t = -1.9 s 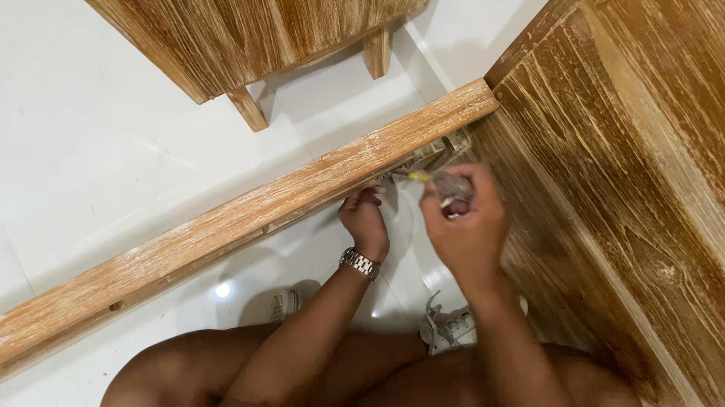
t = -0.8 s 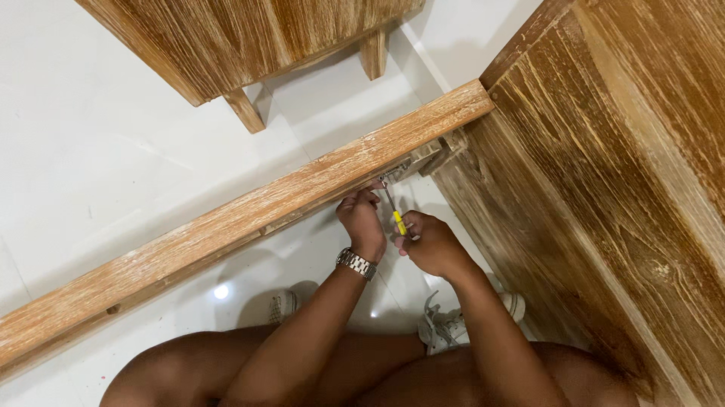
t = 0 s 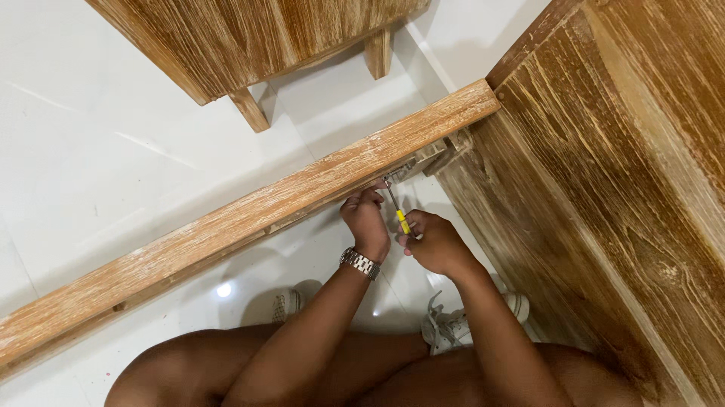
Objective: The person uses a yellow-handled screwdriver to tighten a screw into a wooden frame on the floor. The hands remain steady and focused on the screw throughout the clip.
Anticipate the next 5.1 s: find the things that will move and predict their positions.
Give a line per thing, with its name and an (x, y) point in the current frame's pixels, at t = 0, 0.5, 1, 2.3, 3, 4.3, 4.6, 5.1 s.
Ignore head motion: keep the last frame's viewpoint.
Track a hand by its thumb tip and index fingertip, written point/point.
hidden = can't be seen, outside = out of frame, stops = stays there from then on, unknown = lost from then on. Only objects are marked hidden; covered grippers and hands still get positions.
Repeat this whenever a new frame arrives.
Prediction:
yellow and clear handled screwdriver: (402, 220) (408, 212) (407, 174) (405, 219) (406, 220) (406, 207) (408, 167) (408, 207)
right hand: (409, 240)/(401, 232) (410, 229)/(418, 216) (395, 182)/(407, 160) (413, 236)/(406, 230) (416, 241)/(409, 231) (425, 203)/(423, 200) (404, 204)/(423, 159) (422, 220)/(424, 207)

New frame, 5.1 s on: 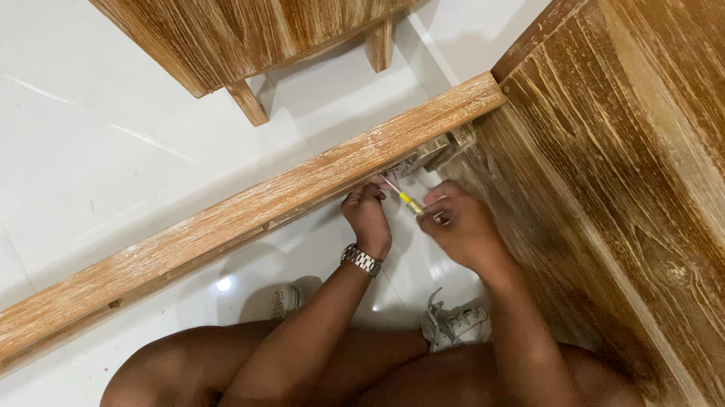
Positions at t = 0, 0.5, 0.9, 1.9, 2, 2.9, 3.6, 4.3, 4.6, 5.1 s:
yellow and clear handled screwdriver: (409, 202) (397, 216) (398, 215) (413, 161) (412, 169) (396, 215) (403, 222) (403, 217) (402, 215) (409, 202)
right hand: (422, 217)/(425, 203) (405, 232)/(401, 221) (404, 233)/(400, 221) (396, 185)/(418, 150) (405, 176)/(416, 158) (427, 251)/(418, 228) (415, 251)/(411, 247) (412, 254)/(408, 243) (413, 254)/(408, 243) (422, 235)/(436, 201)

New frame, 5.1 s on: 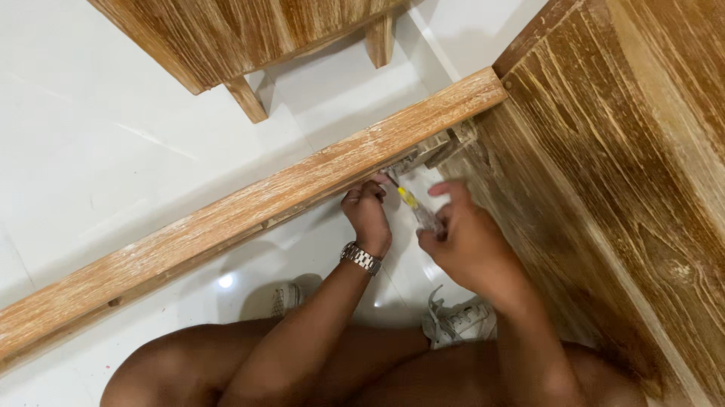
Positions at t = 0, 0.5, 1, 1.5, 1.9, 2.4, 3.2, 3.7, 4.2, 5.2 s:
yellow and clear handled screwdriver: (409, 199) (410, 166) (403, 200) (402, 212) (401, 210) (409, 193) (398, 208) (403, 215) stops
right hand: (422, 233)/(436, 198) (398, 174)/(409, 158) (418, 219)/(408, 195) (410, 228)/(406, 218) (413, 226)/(404, 215) (446, 173)/(424, 179) (417, 219)/(420, 207) (412, 234)/(400, 220) stops

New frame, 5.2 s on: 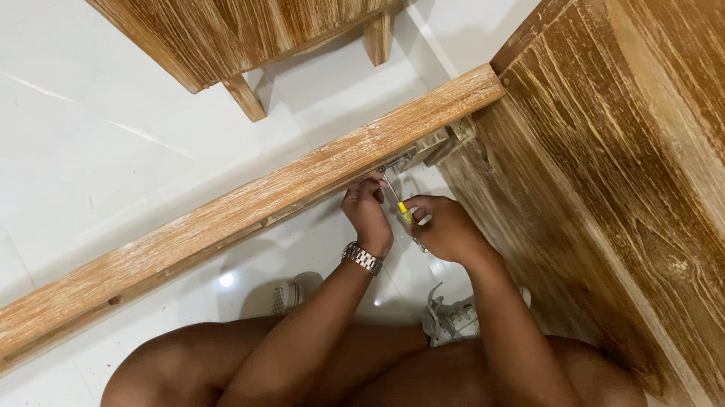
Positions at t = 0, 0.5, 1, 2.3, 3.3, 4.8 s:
yellow and clear handled screwdriver: (404, 210) (406, 211) (401, 210) (417, 164) (398, 209) (410, 178)
left hand: (379, 184)/(381, 181) (378, 184)/(381, 179) (386, 190)/(392, 192) (383, 186)/(387, 183) stops
right hand: (415, 226)/(403, 212) (416, 229)/(405, 212) (410, 227)/(404, 209) (396, 170)/(409, 153) (405, 224)/(399, 208) (415, 195)/(425, 165)

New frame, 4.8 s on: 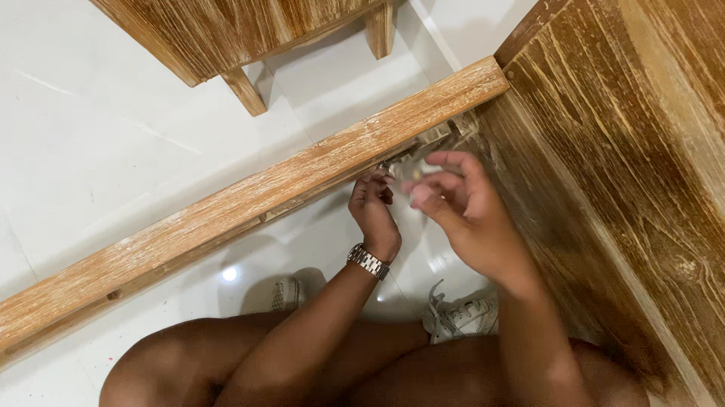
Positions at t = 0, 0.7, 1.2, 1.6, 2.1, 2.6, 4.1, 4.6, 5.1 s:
yellow and clear handled screwdriver: (410, 175) (408, 201) (404, 210) (402, 210) (402, 206) (410, 153) (400, 201) (411, 211) (402, 202)
right hand: (415, 193)/(425, 162) (425, 225)/(425, 206) (416, 229)/(407, 212) (415, 233)/(403, 216) (410, 226)/(413, 215) (424, 212)/(425, 146) (405, 216)/(402, 198) (414, 225)/(409, 214) (406, 218)/(397, 203)

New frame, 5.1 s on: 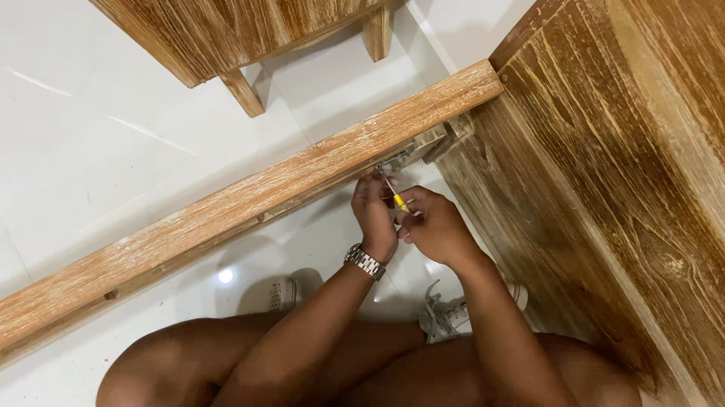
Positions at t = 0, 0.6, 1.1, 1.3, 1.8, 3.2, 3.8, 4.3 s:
yellow and clear handled screwdriver: (400, 201) (405, 169) (422, 163) (431, 178) (420, 197) (396, 204) (406, 186) (409, 173)
right hand: (404, 217)/(395, 202) (415, 208)/(425, 161) (418, 168)/(434, 153) (448, 196)/(457, 187) (439, 215)/(430, 204) (408, 222)/(398, 222) (413, 205)/(417, 179) (404, 176)/(416, 160)

